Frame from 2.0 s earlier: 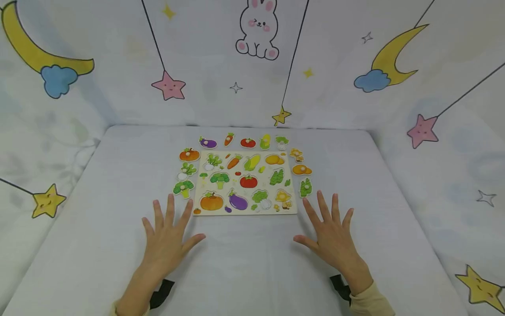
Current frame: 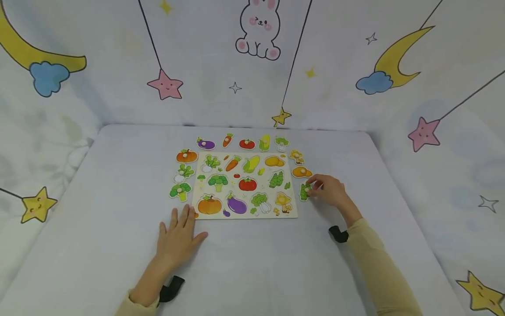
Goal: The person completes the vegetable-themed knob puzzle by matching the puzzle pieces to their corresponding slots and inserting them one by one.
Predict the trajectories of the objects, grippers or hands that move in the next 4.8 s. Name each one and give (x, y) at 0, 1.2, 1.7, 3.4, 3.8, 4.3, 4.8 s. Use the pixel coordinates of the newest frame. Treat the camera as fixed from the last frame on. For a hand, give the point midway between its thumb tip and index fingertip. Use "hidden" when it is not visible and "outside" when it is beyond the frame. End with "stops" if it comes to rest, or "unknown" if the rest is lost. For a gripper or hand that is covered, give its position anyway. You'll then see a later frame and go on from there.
green pea pod puzzle piece: (305, 190) (289, 179) (276, 181) stops
orange-brown potato puzzle piece: (301, 172) hidden hidden (300, 173) (301, 168) (275, 160) (272, 161)
right hand: (309, 188) (294, 179) (281, 181) (304, 173) (304, 168) (280, 159) (276, 164)

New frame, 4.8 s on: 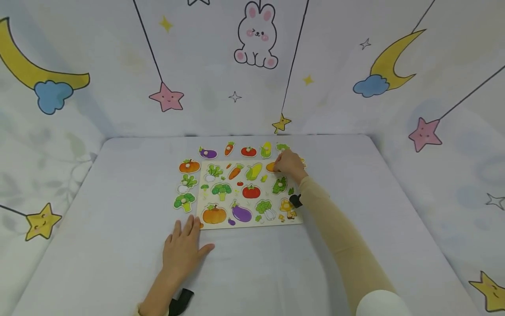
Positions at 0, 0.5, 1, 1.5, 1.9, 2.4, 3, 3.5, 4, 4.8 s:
yellow mushroom puzzle piece: (298, 161) (298, 161) (298, 161) (299, 162) (299, 162) (296, 183) (288, 207) stops
right hand: (279, 169) (279, 169) (298, 156) (300, 163) (301, 164) (298, 186) (290, 209) (290, 211) (291, 187) (286, 150)

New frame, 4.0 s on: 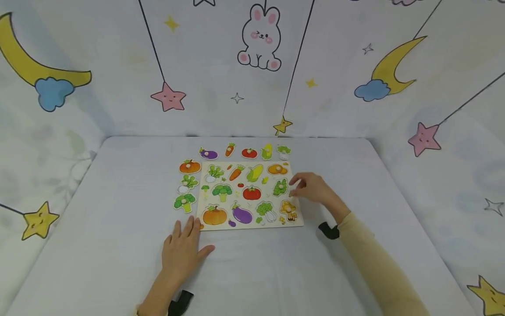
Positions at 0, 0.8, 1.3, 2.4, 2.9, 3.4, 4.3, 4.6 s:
green and white cabbage puzzle piece: (284, 152) (284, 152) (283, 151) (271, 188) (267, 211) stops
right hand: (292, 189) (287, 152) (285, 153) (273, 192) (268, 214) (267, 215) (272, 148) (269, 152)

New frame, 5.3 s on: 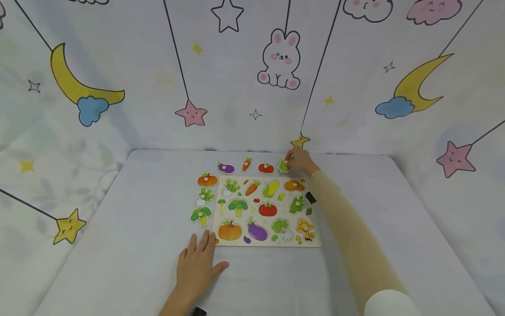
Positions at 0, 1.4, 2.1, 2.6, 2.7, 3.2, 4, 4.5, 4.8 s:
yellow corn puzzle piece: (284, 165) (270, 188) stops
red tomato puzzle piece: (266, 169) (266, 169) (266, 169) (265, 168) (265, 168) (266, 164) (267, 208) stops
right hand: (287, 164) (272, 190) (270, 166) (267, 168) (266, 168) (266, 165) (268, 208) stops

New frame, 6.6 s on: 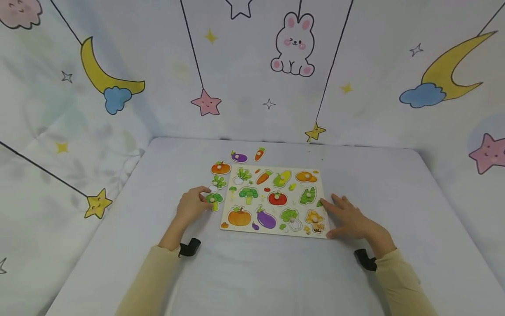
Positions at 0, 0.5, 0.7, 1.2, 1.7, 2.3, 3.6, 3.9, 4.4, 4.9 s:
green broccoli puzzle piece: (214, 200) (214, 199) (214, 200) (228, 202) (248, 193) stops
white radish puzzle piece: (218, 183) (218, 183) (218, 183) (218, 183) (218, 183) (218, 183) (218, 184) (215, 185) (237, 173) (244, 177)
left hand: (212, 199) (214, 201) (214, 200) (228, 202) (247, 194) (250, 195) (217, 185) (214, 184) (236, 174) (243, 177)

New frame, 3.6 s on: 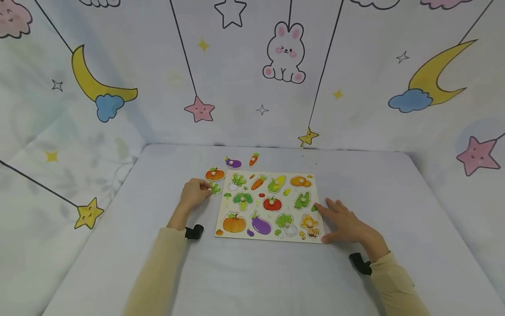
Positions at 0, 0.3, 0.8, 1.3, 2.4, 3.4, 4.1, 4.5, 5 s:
white radish puzzle piece: (212, 190) (209, 190) (231, 179) (238, 182) stops
orange pumpkin puzzle piece: (215, 175) (215, 175) (215, 175) (215, 175) (215, 175) (213, 176) (233, 220) stops
left hand: (211, 191) (208, 190) (230, 179) (237, 182) (214, 168) (212, 177) (233, 220) (235, 225) (235, 214)

